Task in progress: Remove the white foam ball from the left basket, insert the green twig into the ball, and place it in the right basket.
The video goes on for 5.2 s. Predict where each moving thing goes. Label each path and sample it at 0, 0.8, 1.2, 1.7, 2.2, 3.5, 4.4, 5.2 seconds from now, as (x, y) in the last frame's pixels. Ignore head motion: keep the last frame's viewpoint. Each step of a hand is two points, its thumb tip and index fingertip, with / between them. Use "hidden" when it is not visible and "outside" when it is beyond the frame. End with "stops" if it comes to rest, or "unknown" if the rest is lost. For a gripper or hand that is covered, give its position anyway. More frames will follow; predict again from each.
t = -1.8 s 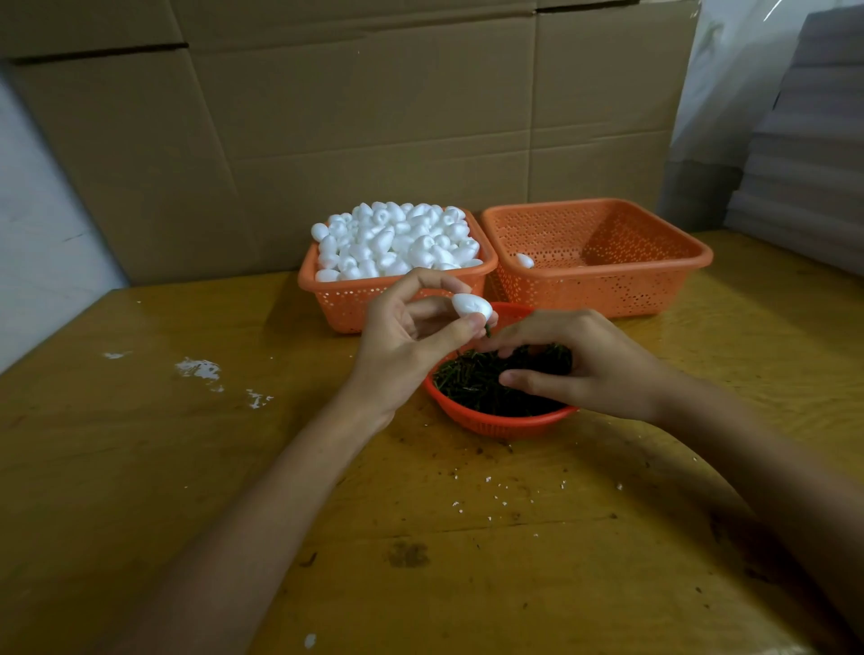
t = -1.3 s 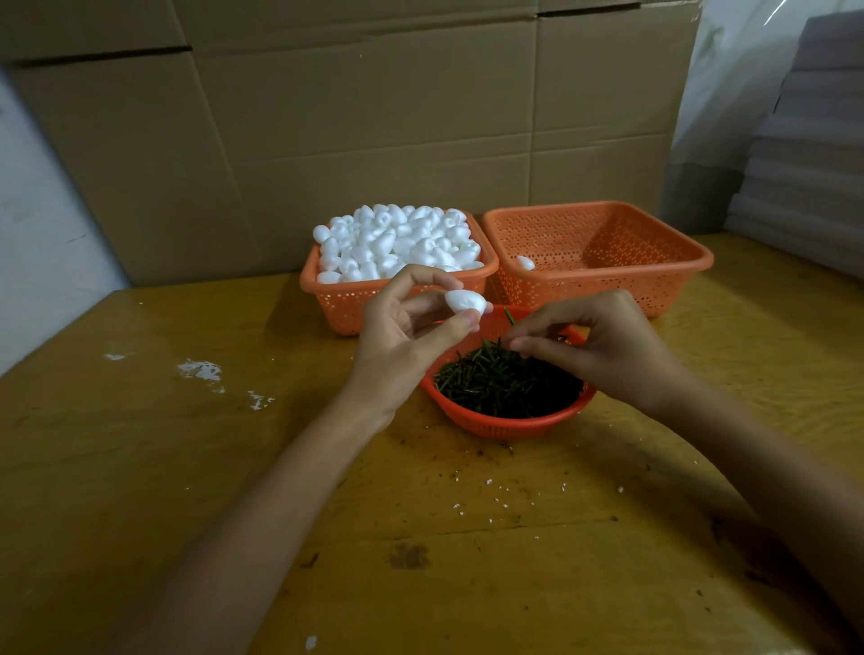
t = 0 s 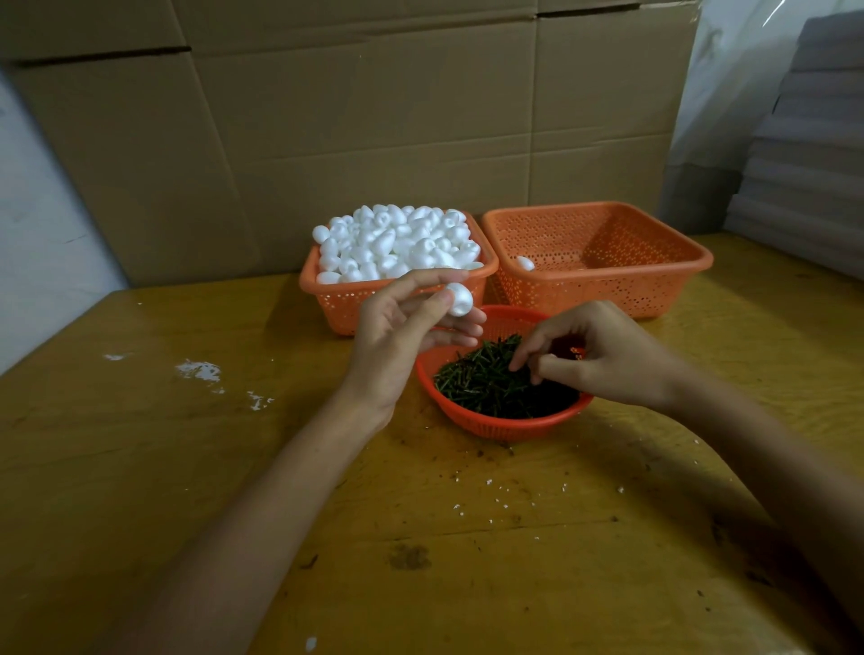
white foam ball: (458, 298) (461, 302) (464, 302) (476, 314) (485, 320) (485, 323) (483, 317) (494, 313)
green twig: hidden (508, 328) (510, 318) (508, 326) (507, 332) (503, 334) (501, 330) (497, 341)
left hand: (448, 293)/(465, 279) (452, 297)/(469, 284) (467, 309)/(465, 286) (483, 335)/(477, 302) (490, 342)/(479, 305) (489, 343)/(478, 305) (488, 333)/(477, 297) (490, 336)/(479, 296)
right hand: (533, 361)/(511, 363) (525, 337)/(511, 335) (531, 326)/(512, 293) (520, 339)/(524, 320) (515, 341)/(524, 326) (508, 341)/(506, 308) (508, 340)/(511, 334) (496, 354)/(523, 338)

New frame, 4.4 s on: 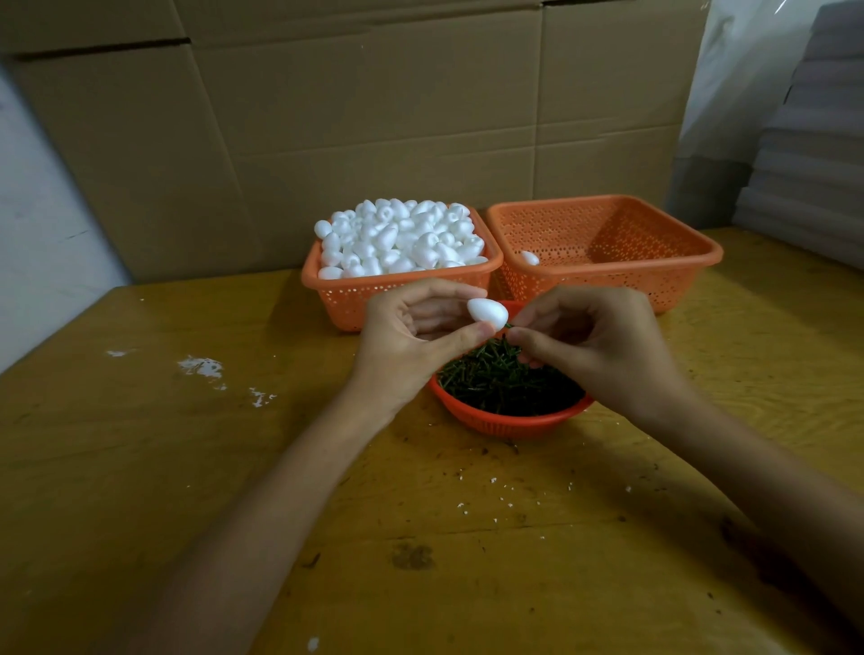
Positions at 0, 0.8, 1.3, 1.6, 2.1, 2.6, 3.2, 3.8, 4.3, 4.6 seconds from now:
white foam ball: (487, 312) (499, 308) (504, 298) (500, 308) (493, 308) (590, 211) (610, 251) hidden hidden hidden
green twig: (506, 325) (502, 337) (504, 328) (502, 336) (500, 335) (595, 239) (624, 252) hidden hidden hidden
left hand: (493, 329)/(481, 292) (495, 332)/(484, 291) (496, 325)/(478, 249) (493, 322)/(491, 278) (492, 327)/(480, 289) (424, 286)/(422, 269) (429, 303)/(429, 296) (412, 316)/(399, 268) (409, 261)/(384, 282) (406, 255)/(386, 282)
right hand: (513, 336)/(517, 330) (501, 350)/(529, 334) (505, 343)/(530, 315) (504, 351)/(532, 324) (504, 349)/(534, 323) (592, 258)/(609, 241) (630, 257)/(636, 242) (513, 357)/(509, 347) (510, 370)/(504, 370) (509, 369)/(504, 370)

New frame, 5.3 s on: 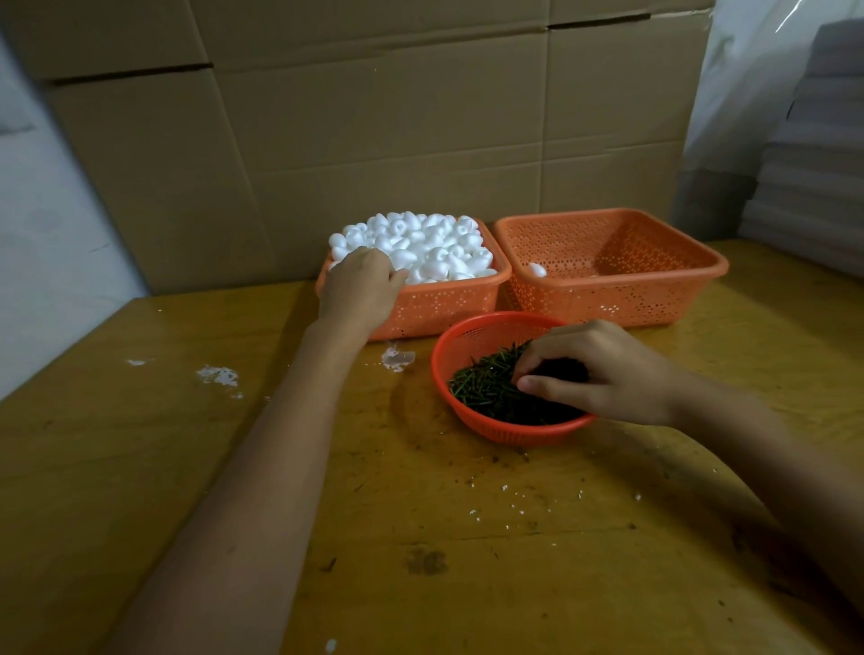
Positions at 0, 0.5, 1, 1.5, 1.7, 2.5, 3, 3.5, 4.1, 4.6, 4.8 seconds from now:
white foam ball: hidden (390, 271) (459, 294) (482, 328) (483, 322) (479, 318) (476, 314) (489, 332) (496, 350) (500, 326) (489, 306)
left hand: (401, 268)/(380, 302) (392, 268)/(388, 261) (456, 284)/(449, 271) (495, 344)/(484, 314) (501, 340)/(477, 295) (467, 294)/(478, 297) (461, 298)/(464, 285) (493, 335)/(478, 308) (504, 362)/(498, 333) (501, 342)/(491, 310) (488, 317)/(477, 287)

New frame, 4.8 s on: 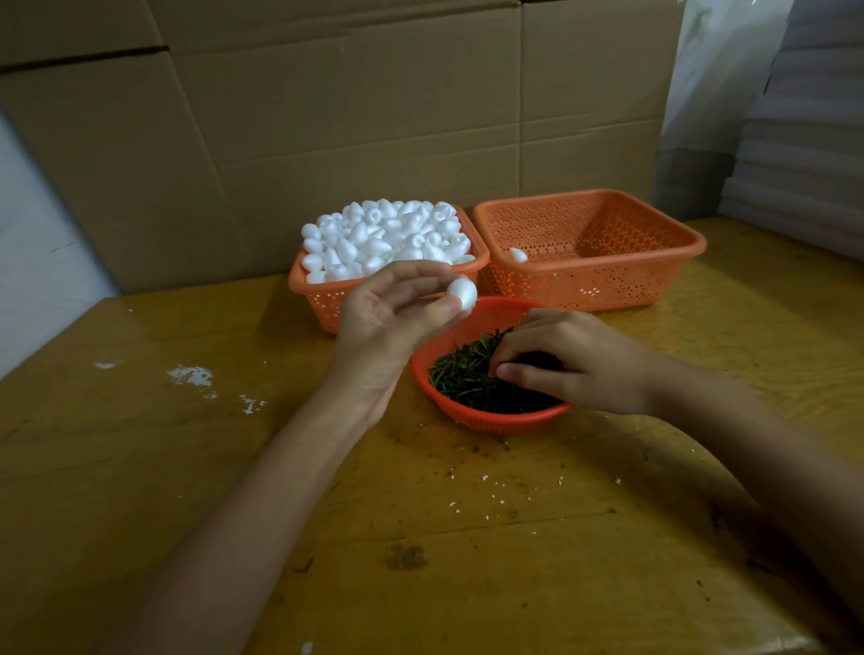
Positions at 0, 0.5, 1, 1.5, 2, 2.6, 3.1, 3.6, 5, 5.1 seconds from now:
white foam ball: (462, 293) (451, 283) (464, 300) (459, 298) (457, 296) (463, 317) stops
left hand: (461, 304)/(449, 273) (442, 293)/(449, 277) (462, 303)/(464, 283) (462, 307)/(446, 266) (461, 307)/(435, 262) (471, 338)/(459, 310) (470, 325)/(472, 303) (454, 301)/(464, 296) (469, 324)/(455, 299) (469, 325)/(461, 300)
right hand: (501, 370)/(499, 378) (500, 370)/(497, 377) (501, 371)/(497, 378) (502, 371)/(499, 378) (502, 370)/(498, 378) (502, 372)/(498, 379) (502, 371)/(498, 378) (499, 371)/(495, 378) (513, 391)/(491, 376) (513, 391)/(492, 376)

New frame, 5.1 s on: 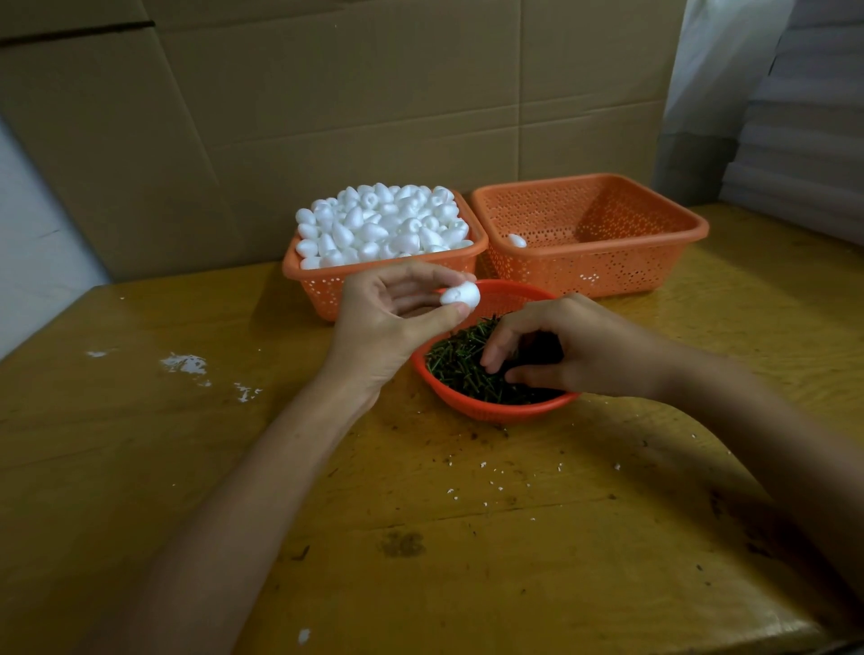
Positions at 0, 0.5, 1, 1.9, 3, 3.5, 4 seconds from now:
left hand: (467, 310)/(460, 284) (464, 302)/(451, 272) (459, 298)/(465, 266) (458, 302)/(457, 273) (445, 291)/(454, 277) (447, 295)/(455, 279) (449, 290)/(456, 270)
right hand: (512, 378)/(490, 362) (513, 378)/(486, 362) (512, 366)/(486, 339) (511, 381)/(491, 373) (517, 355)/(497, 351) (516, 318)/(486, 306) (513, 310)/(507, 313)

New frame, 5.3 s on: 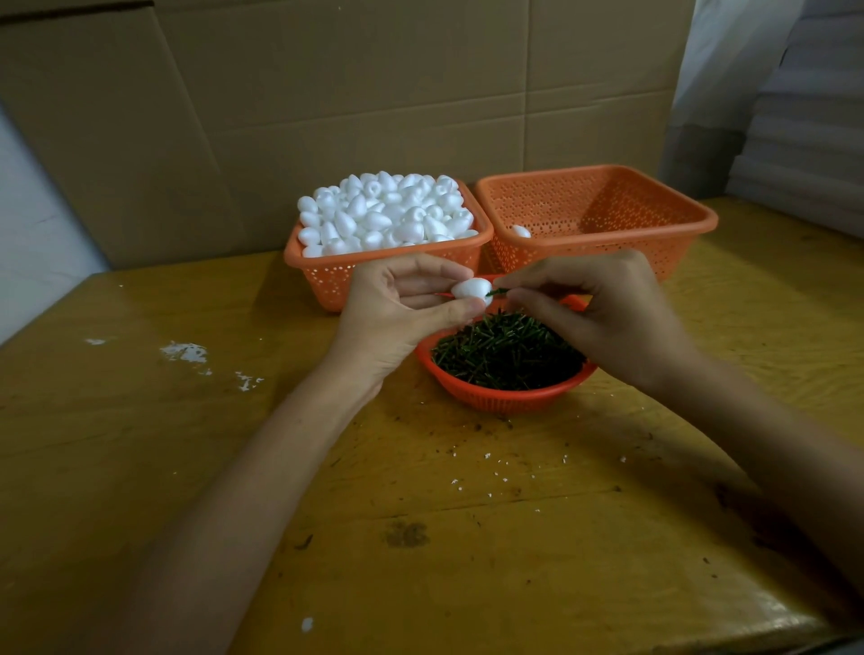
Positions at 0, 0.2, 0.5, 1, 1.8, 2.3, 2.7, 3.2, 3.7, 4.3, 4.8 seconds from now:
white foam ball: (473, 290) (474, 289) (472, 292) (475, 297) (477, 302) (483, 290) (491, 292) (492, 295) (497, 301) (491, 295) (490, 290)
left hand: (484, 312)/(468, 278) (480, 312)/(473, 275) (486, 307)/(470, 279) (491, 310)/(476, 282) (493, 315)/(477, 285) (486, 314)/(475, 266) (488, 311)/(481, 274) (479, 296)/(479, 280) (496, 317)/(478, 265) (483, 296)/(473, 283) (478, 289)/(476, 273)
right hand: (516, 291)/(501, 278) (520, 290)/(516, 275) (514, 295)/(519, 282) (509, 300)/(513, 289) (501, 307)/(506, 303) (498, 314)/(505, 310) (491, 322)/(499, 328) (496, 320)/(504, 315) stops

